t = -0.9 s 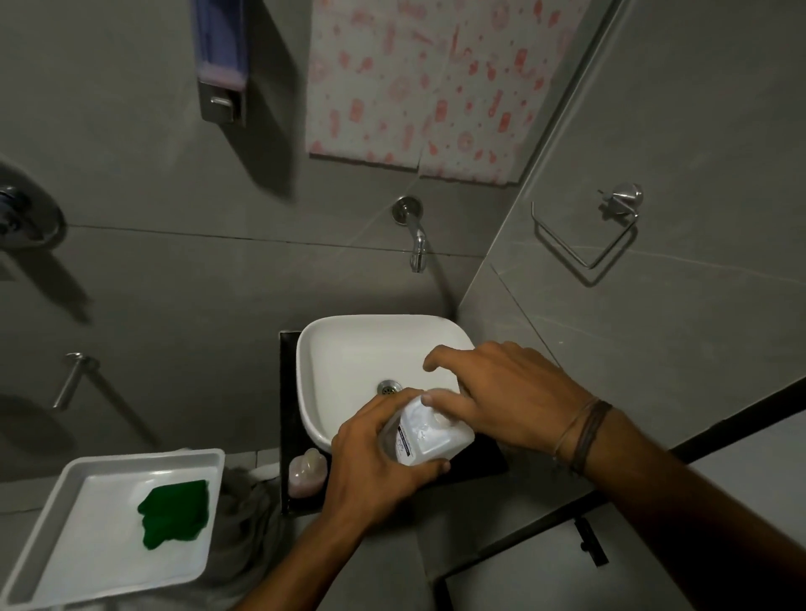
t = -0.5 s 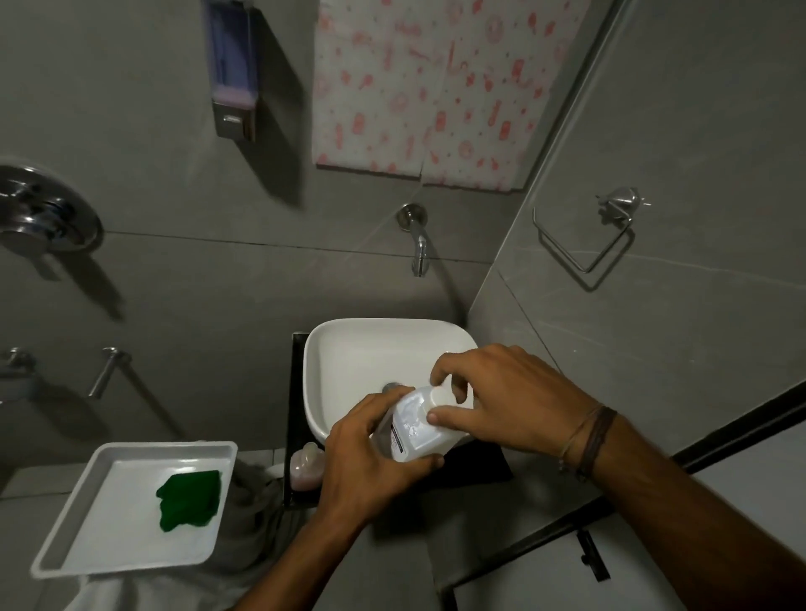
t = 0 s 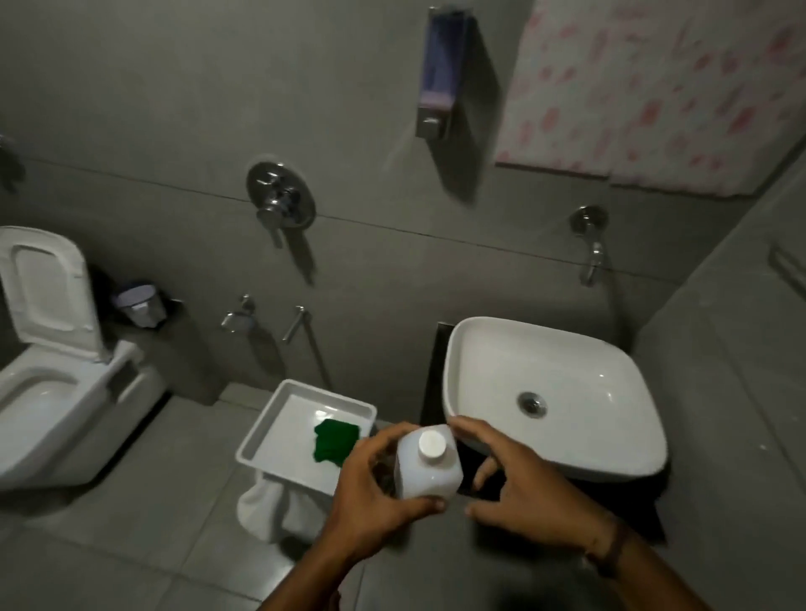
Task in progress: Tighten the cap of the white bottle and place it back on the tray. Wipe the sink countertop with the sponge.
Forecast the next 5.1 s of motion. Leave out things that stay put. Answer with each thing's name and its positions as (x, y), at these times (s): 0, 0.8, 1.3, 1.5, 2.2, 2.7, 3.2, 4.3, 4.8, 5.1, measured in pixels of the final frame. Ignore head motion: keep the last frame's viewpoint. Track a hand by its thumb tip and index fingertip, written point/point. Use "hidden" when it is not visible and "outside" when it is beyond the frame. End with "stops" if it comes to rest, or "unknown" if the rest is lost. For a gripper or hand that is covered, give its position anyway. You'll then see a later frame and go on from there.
white plastic bottle with cap: (428, 465) (277, 422) stops
green sponge: (335, 441) (335, 441) (335, 441) (335, 441) (332, 436) (329, 431) (351, 497) (644, 527) (635, 513) (639, 510)
left hand: (441, 505)/(419, 434) (270, 413)/(273, 396) (272, 421)/(277, 400) (272, 423)/(266, 385) (293, 531)/(300, 487) (293, 525)/(303, 472) (301, 543)/(302, 502) (594, 500)/(622, 466) (603, 501)/(625, 469) (585, 498)/(614, 469)
right hand: (464, 512)/(447, 420) (259, 424)/(273, 399) (270, 437)/(286, 407) (289, 446)/(303, 410) (323, 459)/(329, 416) (330, 448)/(327, 419) (354, 539)/(342, 479) (656, 572)/(650, 517) (596, 515)/(590, 509) (643, 510)/(634, 494)

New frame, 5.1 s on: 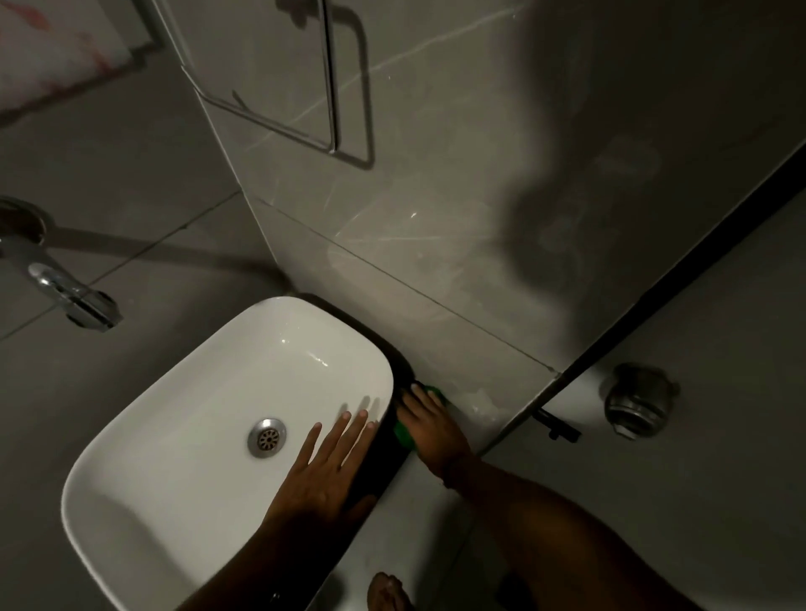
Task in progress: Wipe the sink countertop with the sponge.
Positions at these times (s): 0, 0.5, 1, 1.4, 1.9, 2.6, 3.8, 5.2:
green sponge: (413, 417) (401, 444) (375, 497) (356, 557) (351, 570) (378, 491) (412, 479) outside
left hand: (375, 492)/(367, 428) (338, 529)/(337, 466) (324, 527)/(337, 469) (310, 529)/(332, 478) (309, 530)/(333, 478) (311, 525)/(332, 478) (329, 555)/(327, 486) outside
right hand: (414, 421)/(400, 406) (418, 451)/(387, 424) (383, 504)/(360, 482) (364, 576)/(341, 549) (359, 591)/(333, 556) (377, 500)/(361, 476) (437, 476)/(400, 448) outside

